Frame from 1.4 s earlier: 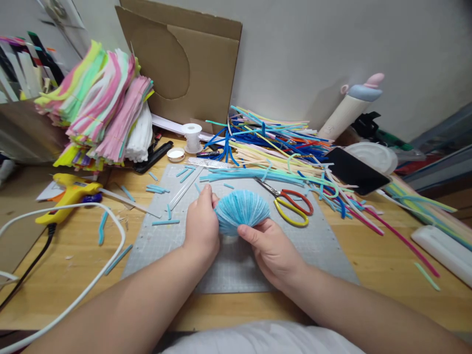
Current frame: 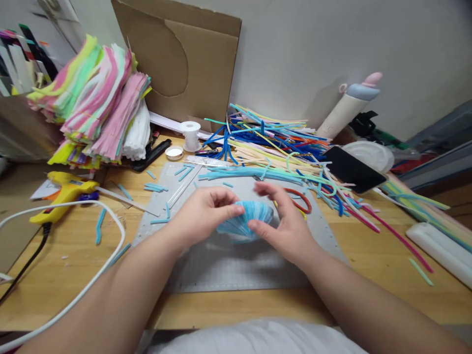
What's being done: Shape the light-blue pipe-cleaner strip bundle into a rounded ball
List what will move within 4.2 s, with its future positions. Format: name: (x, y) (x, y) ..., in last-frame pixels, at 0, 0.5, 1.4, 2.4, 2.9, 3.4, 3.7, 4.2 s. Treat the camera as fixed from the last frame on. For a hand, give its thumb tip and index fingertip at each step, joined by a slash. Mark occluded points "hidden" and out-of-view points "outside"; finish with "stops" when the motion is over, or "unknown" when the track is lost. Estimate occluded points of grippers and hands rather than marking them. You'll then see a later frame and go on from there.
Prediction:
light-blue pipe-cleaner bundle: (246, 217) (257, 192) (240, 217) (240, 220) (242, 222) (244, 221) (241, 220) (244, 225)
left hand: (247, 204)/(240, 206) (246, 201)/(229, 174) (241, 216)/(239, 220) (245, 222)/(240, 227) (245, 221)/(241, 226) (244, 218)/(246, 222) (244, 217)/(246, 223) (246, 226)/(247, 230)
right hand: (249, 220)/(254, 198) (262, 204)/(264, 189) (251, 222)/(249, 228) (246, 226)/(248, 233) (249, 229)/(245, 233) (251, 233)/(252, 236) (256, 215)/(255, 227) (259, 211)/(256, 225)

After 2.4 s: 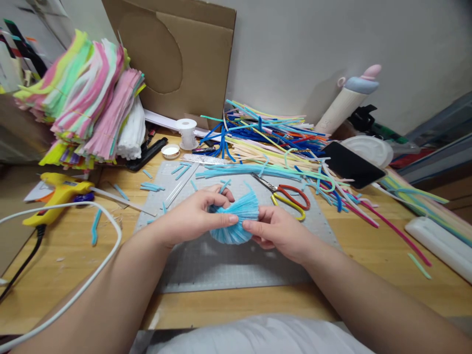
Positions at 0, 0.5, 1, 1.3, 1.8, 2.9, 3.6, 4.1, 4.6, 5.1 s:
light-blue pipe-cleaner bundle: (236, 218) (238, 220) (240, 219) (237, 219) (240, 224) (249, 223) (243, 207) (241, 192) (238, 216) (243, 223)
left hand: (241, 220)/(237, 226) (241, 220)/(237, 224) (240, 216)/(242, 220) (240, 216)/(243, 222) (242, 225)/(243, 229) (247, 225)/(249, 231) (246, 202)/(246, 212) (226, 178)/(230, 175) (237, 192)/(239, 192) (253, 211)/(245, 205)
right hand: (242, 224)/(244, 231) (245, 227)/(242, 231) (246, 231)/(248, 235) (252, 214)/(251, 225) (255, 209)/(253, 223) (265, 194)/(251, 220) (254, 207)/(248, 216) (255, 200)/(245, 192) (261, 192)/(256, 196) (251, 201)/(253, 205)

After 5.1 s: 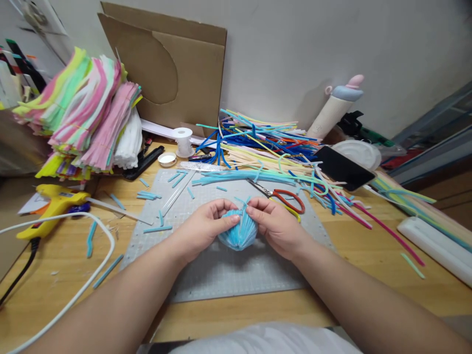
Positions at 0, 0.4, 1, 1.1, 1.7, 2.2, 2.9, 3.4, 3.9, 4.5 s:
light-blue pipe-cleaner bundle: (238, 229) (239, 231) (239, 233) (239, 233) (237, 232) (238, 231) (237, 207) (227, 220) (227, 233) (227, 229)
left hand: (247, 217)/(240, 211) (248, 221)/(242, 215) (248, 223)/(241, 215) (249, 225)/(242, 215) (246, 221)/(242, 216) (246, 218)/(243, 215) (248, 221)/(234, 187) (228, 193)/(234, 196) (239, 205)/(243, 212) (232, 199)/(238, 204)
right hand: (246, 208)/(248, 211) (246, 210)/(247, 210) (247, 211)/(249, 210) (246, 214)/(248, 212) (245, 214)/(246, 209) (245, 214)/(247, 213) (253, 204)/(256, 195) (238, 225)/(234, 226) (234, 240)/(238, 244) (227, 247)/(231, 246)

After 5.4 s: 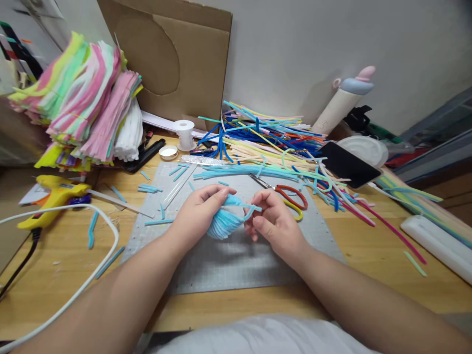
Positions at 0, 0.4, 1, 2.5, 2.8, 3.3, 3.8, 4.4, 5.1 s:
light-blue pipe-cleaner bundle: (226, 218) (224, 219) (235, 204) (247, 231) (246, 222) (245, 228) (245, 225) (240, 228) (240, 225)
left hand: (234, 190)/(237, 194) (235, 199)/(236, 194) (242, 224)/(240, 225) (243, 221)/(237, 223) (240, 218)/(238, 220) (241, 221)/(239, 223) (239, 219)/(239, 223) (243, 208)/(229, 217) (242, 205)/(229, 215)
right hand: (250, 218)/(250, 209) (236, 223)/(243, 226) (246, 215)/(248, 215) (247, 211)/(248, 217) (249, 208)/(249, 215) (251, 215)/(249, 223) (250, 215)/(252, 219) (257, 220)/(251, 227) (260, 213)/(244, 215)

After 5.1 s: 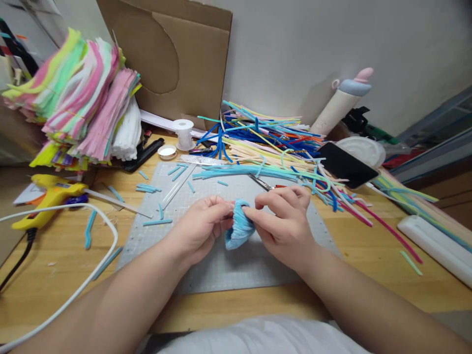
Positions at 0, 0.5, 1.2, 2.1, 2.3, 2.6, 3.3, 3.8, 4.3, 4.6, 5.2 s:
light-blue pipe-cleaner bundle: (240, 225) (238, 221) (249, 217) (246, 220) (248, 220) (247, 221) (238, 238) stops
left hand: (242, 205)/(229, 215) (244, 205)/(231, 209) (248, 209)/(237, 213) (245, 212)/(233, 213) (245, 212)/(234, 213) (242, 209)/(231, 210) (238, 219)/(232, 218) (239, 217)/(232, 216) stops
right hand: (259, 213)/(243, 215) (249, 213)/(256, 218) (256, 198)/(239, 198) (251, 207)/(239, 197) (252, 205)/(241, 199) (257, 206)/(248, 197) (249, 224)/(250, 231) (247, 233)/(238, 237) (238, 238)/(236, 240) (245, 226)/(238, 238) (244, 220)/(243, 228)

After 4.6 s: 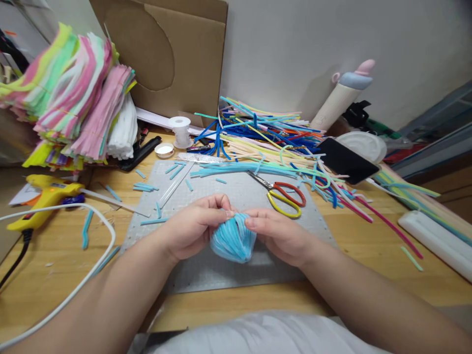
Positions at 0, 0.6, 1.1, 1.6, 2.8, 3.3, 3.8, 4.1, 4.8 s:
light-blue pipe-cleaner bundle: (233, 238) (232, 235) (233, 220) (245, 224) (247, 205) (236, 206) (246, 227) (245, 224) (257, 213)
left hand: (241, 215)/(231, 213) (240, 214)/(230, 213) (236, 205)/(226, 204) (242, 208)/(229, 209) (233, 211)/(228, 217) (224, 191)/(215, 200) unknown
right hand: (242, 224)/(235, 237) (241, 218)/(241, 226) (246, 213)/(242, 200) (242, 213)/(239, 197) (260, 190)/(254, 182) (253, 193)/(236, 195) (237, 260)/(235, 195) (239, 242)/(233, 202) (253, 188)/(236, 206)

